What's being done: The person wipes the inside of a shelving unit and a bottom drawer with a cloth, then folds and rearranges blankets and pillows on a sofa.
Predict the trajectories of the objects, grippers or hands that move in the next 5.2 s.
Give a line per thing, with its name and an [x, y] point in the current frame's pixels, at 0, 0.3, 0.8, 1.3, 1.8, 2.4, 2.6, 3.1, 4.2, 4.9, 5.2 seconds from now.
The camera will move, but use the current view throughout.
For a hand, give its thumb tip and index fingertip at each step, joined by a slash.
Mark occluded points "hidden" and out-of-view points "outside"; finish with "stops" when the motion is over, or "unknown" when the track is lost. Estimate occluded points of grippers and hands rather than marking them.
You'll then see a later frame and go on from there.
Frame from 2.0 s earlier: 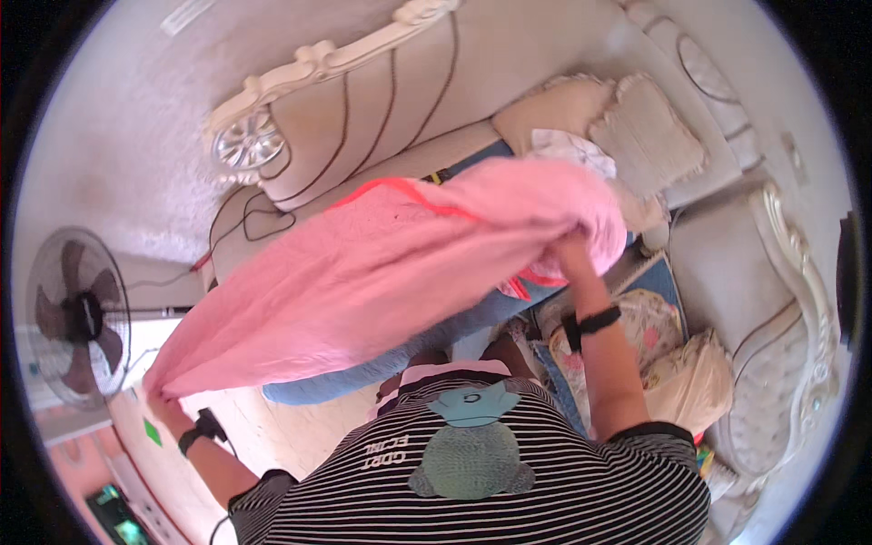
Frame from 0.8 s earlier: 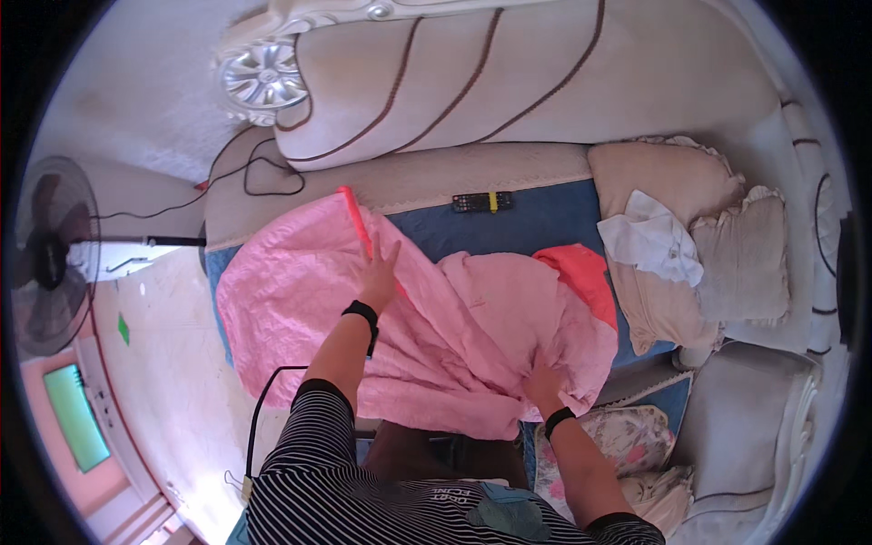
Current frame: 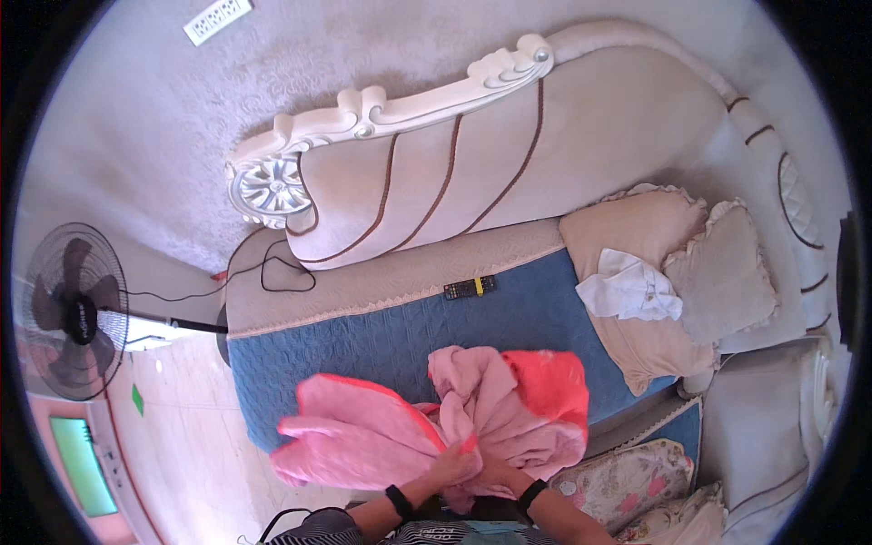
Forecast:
pink blanket with red trim: [443, 420] [483, 412] [685, 500] [700, 475] [688, 466] stops
white cloth: [629, 289] [629, 289] [629, 289] [629, 289] [641, 291] [673, 500] stops
small beige ruffled cushion: [722, 275] [722, 275] [722, 275] [722, 275] [722, 275] [722, 275] [722, 275] [720, 299] outside stops
black remote with yellow band: [470, 287] [470, 287] [470, 287] [470, 287] [470, 287] [470, 287] [470, 287] [470, 287] [487, 285] [571, 509] outside
left hand: [469, 456]/[470, 457] [522, 478]/[524, 465] [498, 445]/[511, 438] [431, 442]/[432, 432] [385, 481]/[384, 474] [450, 451]/[448, 448] [440, 449]/[435, 446] [431, 453]/[428, 458] [459, 296]/[457, 281] [537, 501]/[562, 490] [561, 467]/[585, 457]
right hand: [463, 470]/[463, 437] [511, 469]/[521, 446] unknown

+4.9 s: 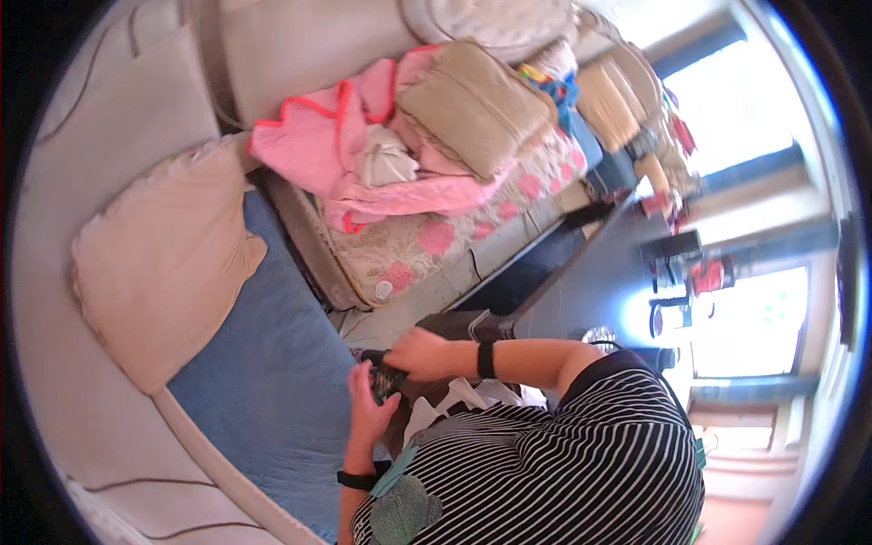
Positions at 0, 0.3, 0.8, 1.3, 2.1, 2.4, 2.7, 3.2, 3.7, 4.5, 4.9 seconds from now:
black remote with yellow band: [384, 376] [548, 275] [581, 311] hidden hidden hidden hidden hidden hidden hidden hidden
large peach and floral pillow: [163, 259] [163, 259] [163, 259] [163, 259] [161, 267] [158, 281] [241, 380] [192, 291] [491, 41] [461, 61] [461, 61]
floral bolster pillow: hidden hidden hidden hidden hidden [178, 196] [178, 196] [178, 196] [178, 196] [169, 207] [178, 227]
left hand: [390, 395]/[371, 370] [347, 378]/[329, 355] [329, 445]/[312, 437] [370, 471]/[359, 474] [384, 443]/[386, 444] [381, 438]/[382, 437] [310, 446]/[307, 442] [181, 379]/[174, 361] [348, 258]/[334, 241] [248, 351]/[220, 368] [249, 357]/[219, 375]
right hand: [414, 376]/[399, 361] [539, 295]/[548, 286] [579, 290]/[587, 290] [320, 216]/[311, 191] [179, 193]/[175, 185] [201, 272]/[196, 265] [329, 377]/[321, 377] [250, 270]/[241, 263] outside [214, 180]/[198, 162] [218, 209]/[212, 205]

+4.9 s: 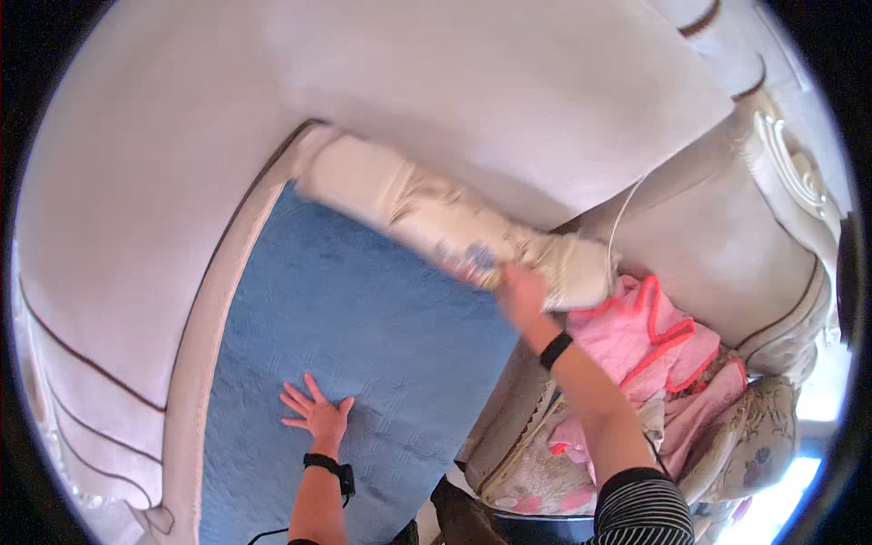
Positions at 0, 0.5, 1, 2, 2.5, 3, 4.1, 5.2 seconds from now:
floral bolster pillow: [450, 225] [513, 232] [788, 385] hidden hidden hidden hidden hidden
blue quilted sofa cover: [347, 361] [347, 361] [347, 361] [339, 434] [314, 512] [333, 531] [334, 535] outside
left hand: [344, 404]/[297, 376] [352, 399]/[306, 371] [293, 425]/[264, 403] [238, 450]/[215, 441] [237, 493]/[226, 484] outside outside outside
right hand: [506, 277]/[507, 266] [669, 354]/[694, 323] [785, 407]/[804, 397] [288, 269]/[263, 262] [468, 425]/[458, 407] [551, 382]/[542, 359] outside outside

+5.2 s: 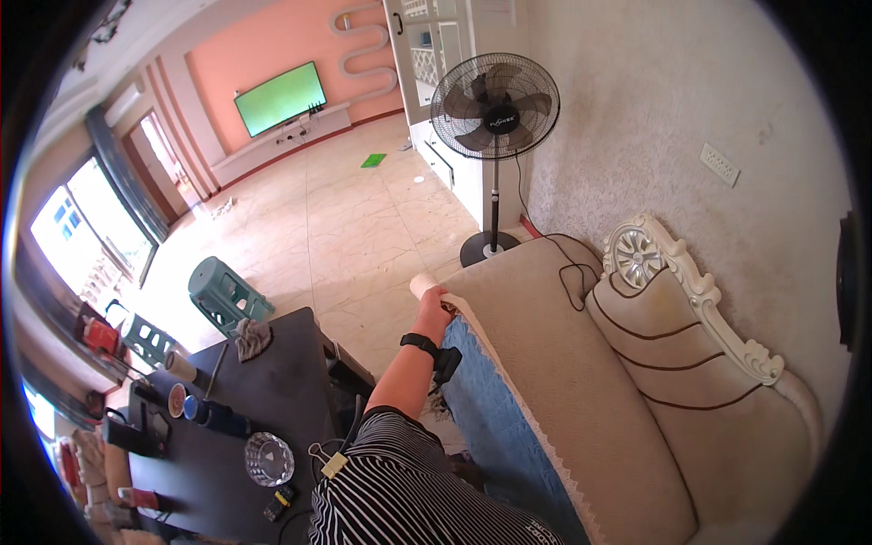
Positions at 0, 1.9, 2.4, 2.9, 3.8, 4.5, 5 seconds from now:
blue quilted sofa cover: [504, 429] [538, 528] [617, 497] [569, 501] [569, 501] [569, 501] [575, 510]
left hand: [444, 288]/[446, 288] [485, 231]/[488, 221] [570, 239]/[571, 233] [569, 432]/[573, 427] [575, 426]/[575, 412] [567, 427]/[571, 408] [583, 470]/[600, 462]

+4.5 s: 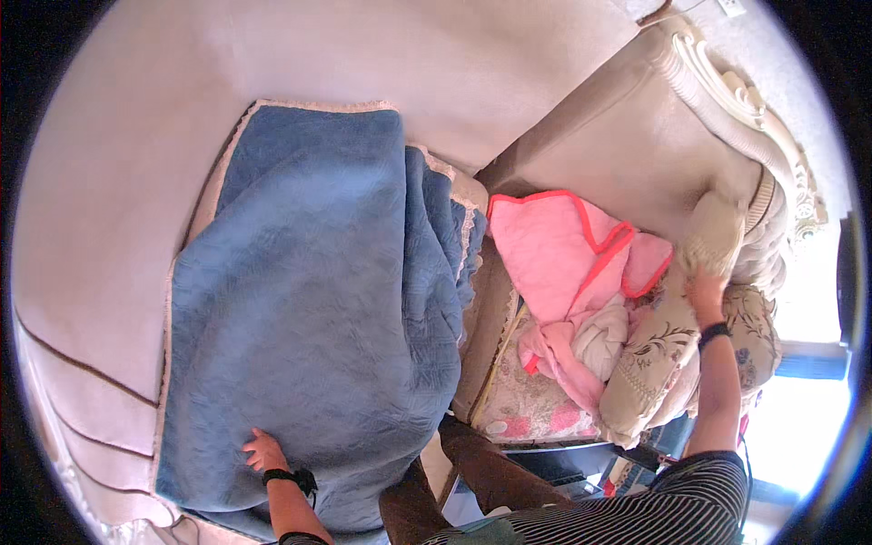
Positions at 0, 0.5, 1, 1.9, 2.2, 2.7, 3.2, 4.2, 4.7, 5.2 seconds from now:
floral bolster pillow: [673, 320] [587, 243] stops
blue quilted sofa cover: [313, 327] [313, 316] [335, 293] [284, 303] [278, 310] [263, 295] [268, 282] [278, 268] [269, 329] [263, 382]
left hand: [255, 431]/[239, 448] [270, 405]/[244, 399] [271, 338]/[245, 332] [282, 338]/[261, 332] [288, 338]/[267, 331] [293, 341]/[273, 336] [284, 344]/[264, 339] [284, 342]/[263, 339] [290, 330]/[270, 324] [174, 389]/[158, 385]
right hand: [695, 285]/[699, 262] [467, 229]/[469, 206] [545, 217]/[549, 213] [250, 171]/[241, 154] [238, 180]/[238, 174] [234, 159]/[231, 136] [309, 126]/[301, 117] [345, 141]/[340, 114] [288, 181]/[283, 156] [236, 257]/[221, 236]

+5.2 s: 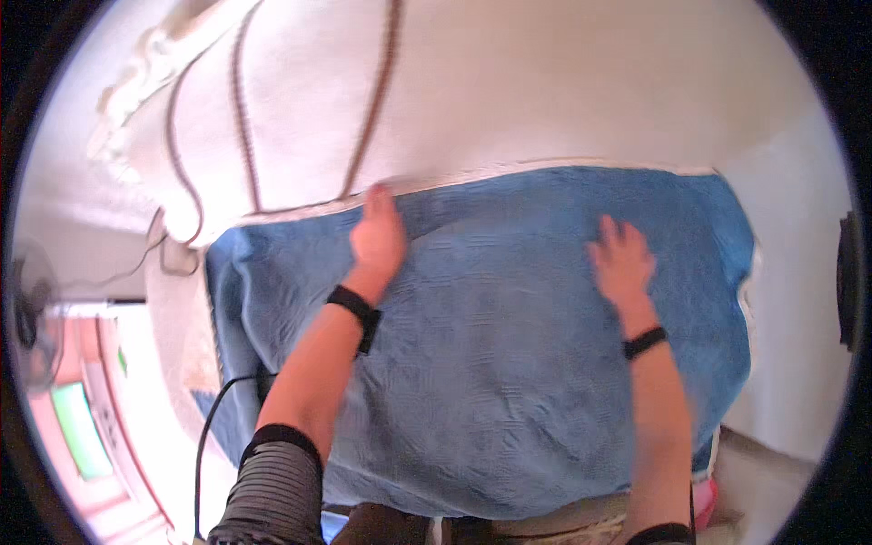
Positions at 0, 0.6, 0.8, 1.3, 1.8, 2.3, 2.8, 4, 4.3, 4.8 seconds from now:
blue quilted sofa cover: [470, 341] [483, 328] [499, 326] [541, 328] [590, 334] [568, 324] [547, 329] [591, 308] [583, 312] [580, 314]
left hand: [392, 214]/[385, 189] [390, 213]/[392, 192] [389, 214]/[391, 190] [316, 197]/[320, 166] [520, 251]/[508, 222] unknown
right hand: [597, 249]/[610, 221] [554, 233]/[575, 206] [548, 232]/[569, 205] [516, 205]/[537, 179] [604, 274]/[614, 257] [707, 434]/[715, 428] [709, 449]/[714, 447] [678, 223]/[685, 228] [702, 185]/[704, 190] [721, 202]/[723, 195]

